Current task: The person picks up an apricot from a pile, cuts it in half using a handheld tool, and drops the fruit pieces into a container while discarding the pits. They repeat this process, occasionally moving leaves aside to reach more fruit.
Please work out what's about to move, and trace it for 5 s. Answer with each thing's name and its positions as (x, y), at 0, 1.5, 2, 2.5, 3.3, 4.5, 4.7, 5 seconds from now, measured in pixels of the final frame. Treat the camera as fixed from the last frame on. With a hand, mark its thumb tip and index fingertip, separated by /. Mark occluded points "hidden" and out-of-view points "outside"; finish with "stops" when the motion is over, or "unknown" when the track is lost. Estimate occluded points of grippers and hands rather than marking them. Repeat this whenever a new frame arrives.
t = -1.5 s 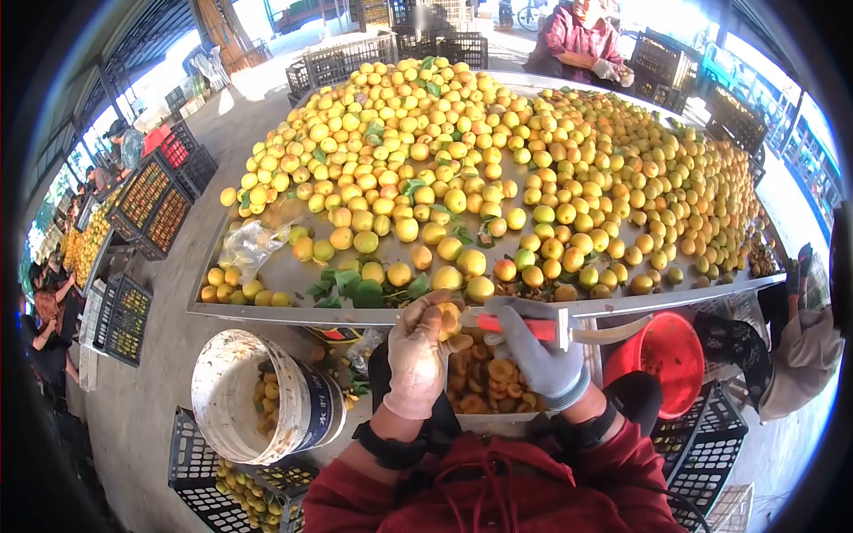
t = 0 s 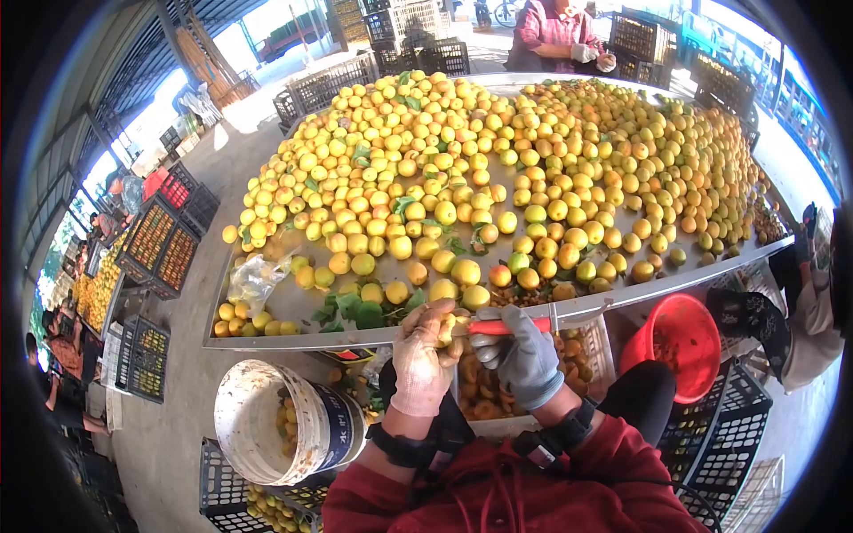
red-handled curved pitting knife: (530, 325) (525, 367) (521, 378) (531, 360) (574, 335) (622, 381) (696, 360) (734, 339)
cut apricot: (449, 328) hidden hidden hidden (538, 356) (614, 388) hidden hidden
left hand: (430, 312)/(448, 304) (481, 358)/(471, 328) (486, 377)/(479, 358) (505, 373)/(496, 362) (508, 317)/(514, 322) (616, 403)/(616, 375) (635, 384)/(620, 353) (576, 331)/(567, 308)
right hand: (514, 309)/(484, 317) (523, 343)/(504, 350) (519, 348)/(501, 339) (534, 327)/(505, 322) (554, 344)/(534, 340) (612, 406)/(606, 397) (685, 383)/(685, 368) (724, 345)/(726, 335)

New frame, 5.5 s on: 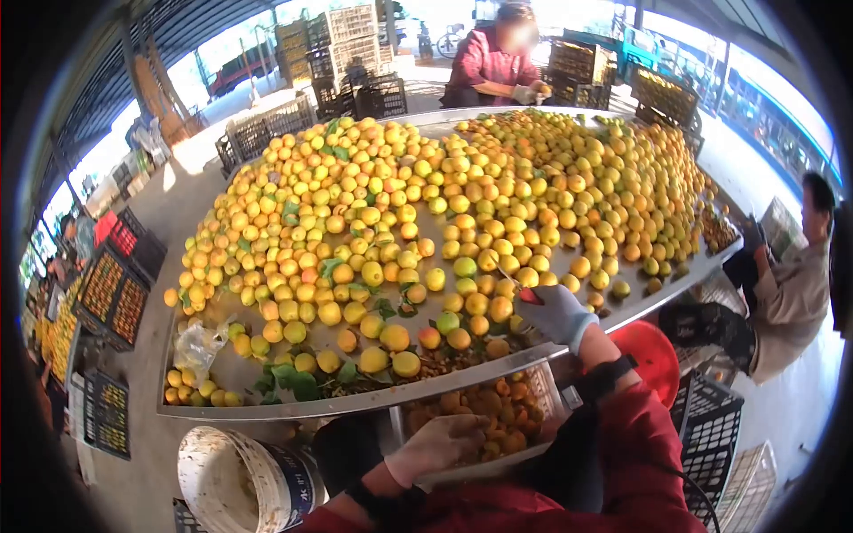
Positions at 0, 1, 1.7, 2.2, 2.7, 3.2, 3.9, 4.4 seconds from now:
red-handled curved pitting knife: (525, 293) (377, 271) (404, 280) (459, 317) (448, 344) (430, 352) (419, 363) (410, 354)
yellow apricot: hidden hidden (385, 312) (378, 370) (369, 366) (379, 357) (393, 371) (388, 363)
left hand: (481, 441)/(487, 425) (437, 425)/(447, 409) (368, 344)/(381, 337) (374, 382)/(372, 347) (377, 390)/(368, 340) (392, 380)/(379, 336) (405, 386)/(389, 346) (401, 379)/(389, 341)
right hand: (519, 306)/(525, 315) (381, 286)/(388, 274) (394, 305)/(386, 293) (452, 340)/(434, 328) (448, 360)/(437, 356) (438, 353)/(424, 381) (420, 372)/(413, 384) (407, 364)/(407, 383)

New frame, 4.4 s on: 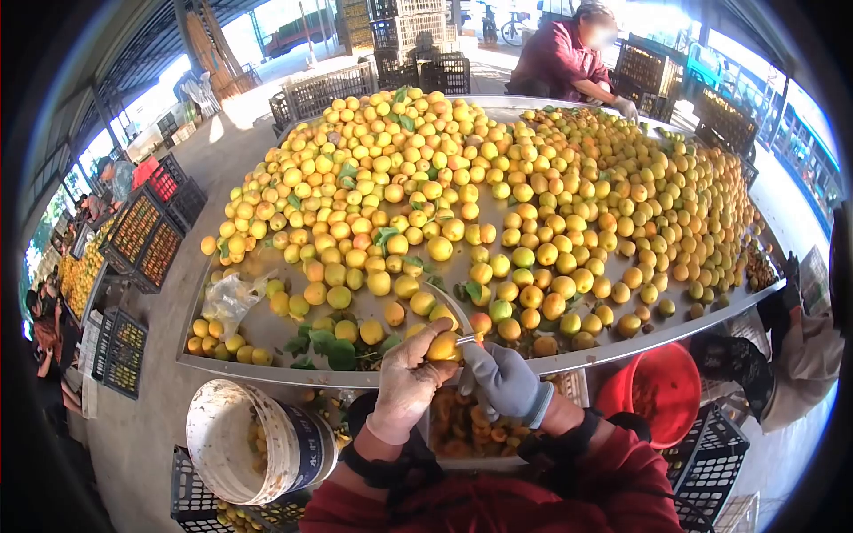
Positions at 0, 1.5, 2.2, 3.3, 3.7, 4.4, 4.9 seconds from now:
red-handled curved pitting knife: (471, 340) (473, 362) (453, 370) (451, 373) (457, 377) (463, 372) (464, 374)
yellow apricot: (444, 345) (399, 332) (394, 345) (396, 341) (414, 347) (436, 348) (439, 353)
left hand: (454, 364)/(448, 323) (402, 350)/(390, 307) (394, 353)/(393, 319) (394, 347)/(393, 319) (406, 350)/(417, 321) (422, 350)/(439, 331) (426, 356)/(439, 338)
right hand: (468, 350)/(460, 368) (488, 386)/(477, 351) (461, 390)/(462, 358) (451, 391)/(468, 388) stops

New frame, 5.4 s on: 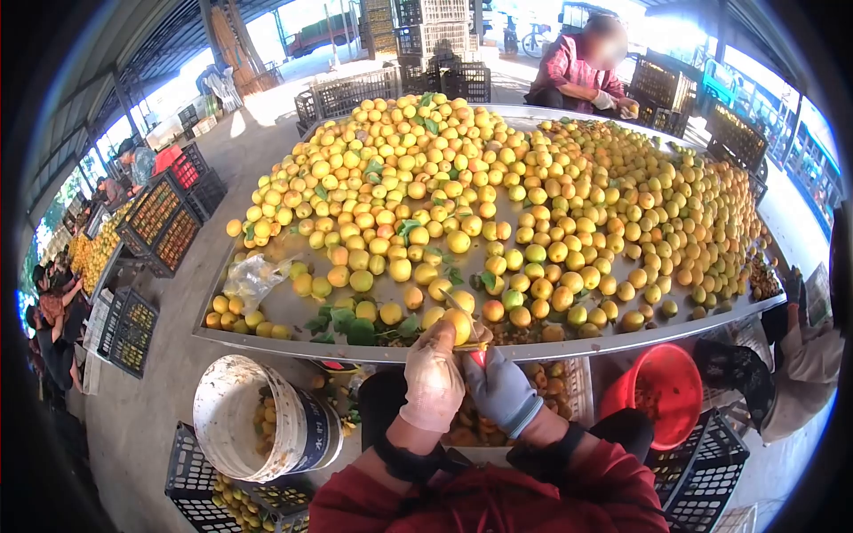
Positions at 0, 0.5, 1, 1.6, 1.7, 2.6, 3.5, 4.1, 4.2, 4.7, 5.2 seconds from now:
red-handled curved pitting knife: (477, 350) (471, 355) (473, 350) (519, 329) (520, 331) (524, 343) (579, 351) (565, 352) (560, 354) (526, 361) (519, 363)
yellow apricot: (454, 325) (451, 330) (448, 328) (482, 353) (492, 355) (495, 364) (555, 374) (547, 377) (540, 380) (506, 379) (494, 384)
left hand: (444, 322)/(467, 313) (440, 327)/(461, 320) (435, 324)/(458, 319) (475, 351)/(483, 331) (492, 359)/(494, 332) (503, 379)/(505, 347) (509, 387)/(524, 343) (432, 353)/(440, 329) (442, 361)/(450, 341) (507, 397)/(507, 356) (494, 393)/(498, 353)
right hand: (465, 362)/(481, 360) (459, 367)/(479, 363) (463, 363)/(478, 363) (516, 332)/(492, 353) (514, 337)/(493, 351) (500, 357)/(491, 362) (576, 351)/(539, 360) (566, 350)/(527, 361) (561, 352)/(524, 364) (518, 367)/(499, 379) (507, 374)/(496, 379)

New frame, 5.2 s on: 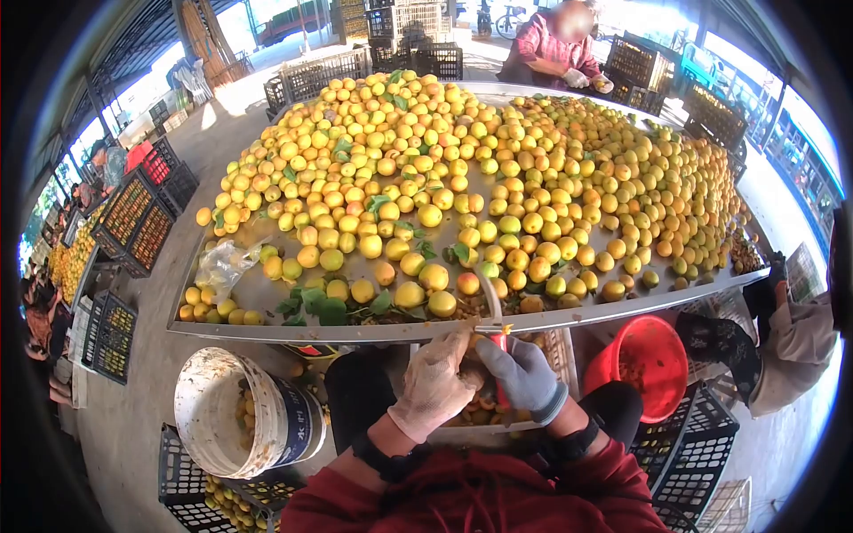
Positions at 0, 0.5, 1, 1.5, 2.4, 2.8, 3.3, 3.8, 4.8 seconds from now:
red-handled curved pitting knife: (497, 334) (558, 310) (557, 331) (557, 328) (545, 325) (524, 342) (514, 350) (527, 351) (568, 358)
yellow apricot: (472, 357) (449, 346) (449, 340) (443, 338) (442, 338) (459, 346) (479, 355) (499, 364) hidden
left hand: (473, 367)/(474, 325) (467, 364)/(454, 314) (449, 345)/(454, 315) (434, 332)/(444, 313) (455, 346)/(452, 317) (481, 369)/(489, 332) (475, 374)/(488, 344) (449, 341)/(454, 332) (523, 372)/(526, 360)
right hand: (485, 346)/(474, 352) (533, 306)/(513, 312) (523, 319)/(506, 313) (511, 323)/(497, 314) (519, 321)/(501, 335) (496, 346)/(476, 340) (491, 359)/(474, 354) (505, 361)/(497, 351) (545, 371)/(535, 360)

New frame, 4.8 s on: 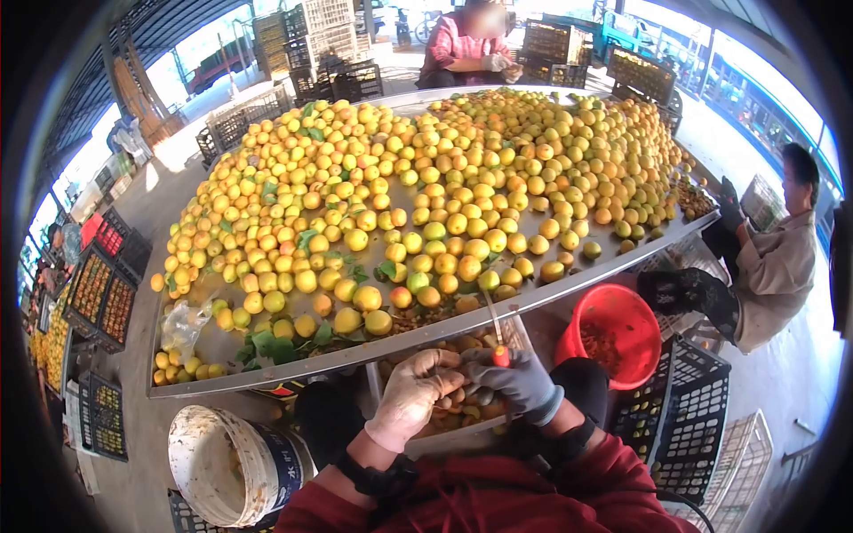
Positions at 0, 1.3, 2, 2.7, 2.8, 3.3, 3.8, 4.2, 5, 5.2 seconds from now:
red-handled curved pitting knife: (501, 350) (378, 296) (384, 296) (438, 337) (433, 343) (406, 341) (386, 337) (378, 340) (376, 339) (372, 331)
yellow apricot: hidden hidden (381, 335) (371, 347) (362, 347) (342, 342) (350, 345) (349, 343) (340, 338) (343, 332)
left hand: (457, 373)/(459, 361) (420, 398)/(425, 379) (369, 350)/(361, 318) (375, 361)/(365, 321) (356, 358)/(356, 322) (325, 350)/(334, 324) (338, 356)/(341, 323) (337, 355)/(340, 323) (340, 347)/(330, 320) (342, 339)/(336, 316)
right hand: (479, 368)/(470, 359) (385, 298)/(395, 297) (369, 313)/(375, 320) (439, 351)/(417, 353) (426, 361)/(415, 359) (398, 363)/(399, 357) (380, 351)/(376, 369) (374, 351)/(370, 367) (359, 354)/(375, 347) (359, 347)/(385, 341)

